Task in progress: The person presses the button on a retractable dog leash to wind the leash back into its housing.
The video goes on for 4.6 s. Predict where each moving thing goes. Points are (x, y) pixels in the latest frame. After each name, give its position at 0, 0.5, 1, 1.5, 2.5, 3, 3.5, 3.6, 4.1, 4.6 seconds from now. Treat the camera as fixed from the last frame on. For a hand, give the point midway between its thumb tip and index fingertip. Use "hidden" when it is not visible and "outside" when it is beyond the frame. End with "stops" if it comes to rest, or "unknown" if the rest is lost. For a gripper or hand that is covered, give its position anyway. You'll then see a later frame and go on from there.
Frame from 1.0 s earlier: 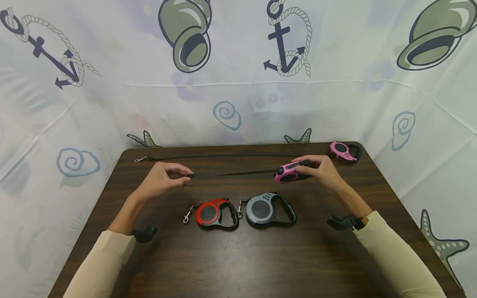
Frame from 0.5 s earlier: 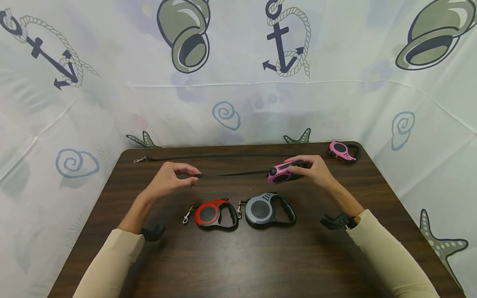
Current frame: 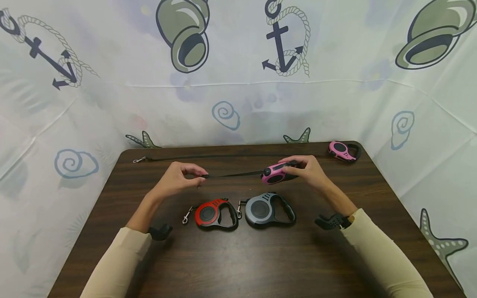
pink retractable dog leash: (279, 173) (274, 174) (269, 174) (263, 176) (256, 178) (255, 177) (253, 177) (251, 177) (241, 175) (226, 178)
left hand: (200, 178) (206, 179) (213, 179) (220, 180) (228, 183) (229, 182) (230, 179) (229, 179) (219, 175) (206, 178)
right hand: (275, 166) (270, 167) (265, 167) (259, 169) (251, 172) (250, 172) (248, 169) (247, 168) (236, 165) (222, 166)

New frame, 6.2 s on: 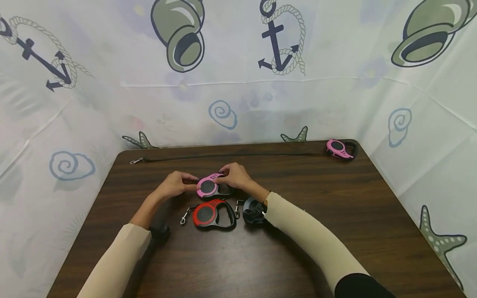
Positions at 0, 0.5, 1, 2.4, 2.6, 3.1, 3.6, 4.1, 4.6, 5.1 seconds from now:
pink retractable dog leash: (341, 149) (341, 149) (341, 149) (341, 149) (341, 149) (340, 150) (339, 150) (339, 154) (342, 157) (342, 159)
left hand: (193, 183) (192, 183) (177, 173) (146, 168) (146, 167) (149, 165) (147, 166) (145, 169) (141, 173) (137, 175)
right hand: (211, 176) (213, 175) (233, 167) (317, 157) (327, 155) (333, 157) (334, 159) (336, 160) stops

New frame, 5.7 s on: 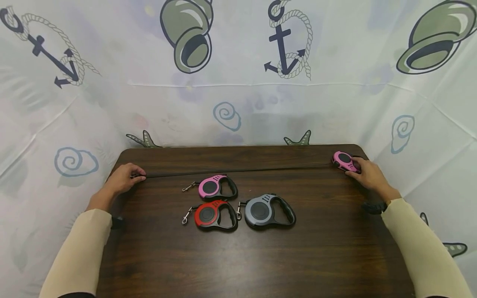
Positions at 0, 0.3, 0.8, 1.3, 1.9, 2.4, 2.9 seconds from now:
pink retractable dog leash: (347, 162) (347, 162) (348, 161) (350, 161) (356, 161) (357, 164) (363, 160)
left hand: (139, 177) (139, 176) (139, 174) (138, 173) (134, 169) (130, 171) (130, 174)
right hand: (342, 165) (343, 165) (343, 164) (344, 161) (348, 158) (352, 160) (359, 155)

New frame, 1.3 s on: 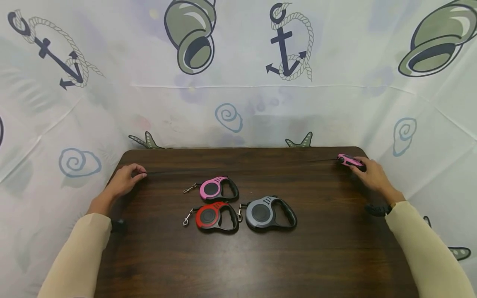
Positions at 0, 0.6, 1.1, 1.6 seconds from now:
pink retractable dog leash: (352, 162) (357, 162) (358, 166) (365, 162)
right hand: (346, 162) (350, 159) (354, 161) (361, 157)

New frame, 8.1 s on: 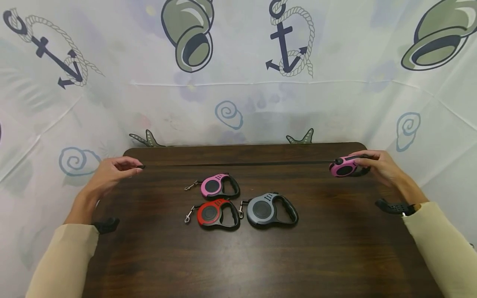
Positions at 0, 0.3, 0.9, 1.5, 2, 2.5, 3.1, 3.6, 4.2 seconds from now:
pink retractable dog leash: (349, 166) (345, 166) (336, 166) (328, 165) (319, 166) (314, 166) (307, 167) (301, 169) (291, 172)
left hand: (136, 168) (139, 167) (144, 167) (152, 167) (160, 167) (165, 166) (173, 167) (177, 169) (185, 171)
right hand: (345, 159) (342, 159) (333, 159) (324, 158) (316, 159) (310, 159) (304, 160) (299, 162) (289, 164)

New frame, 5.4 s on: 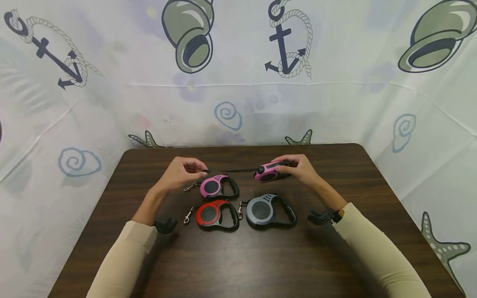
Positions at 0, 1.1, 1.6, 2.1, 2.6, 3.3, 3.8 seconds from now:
pink retractable dog leash: (272, 172) (259, 173) (255, 174) (256, 176) (255, 176) (261, 176) (263, 178)
left hand: (200, 174) (215, 176) (224, 177) (229, 178) (231, 178) (239, 175) (242, 176)
right hand: (269, 165) (255, 166) (252, 168) (252, 170) (252, 170) (255, 167) (258, 167)

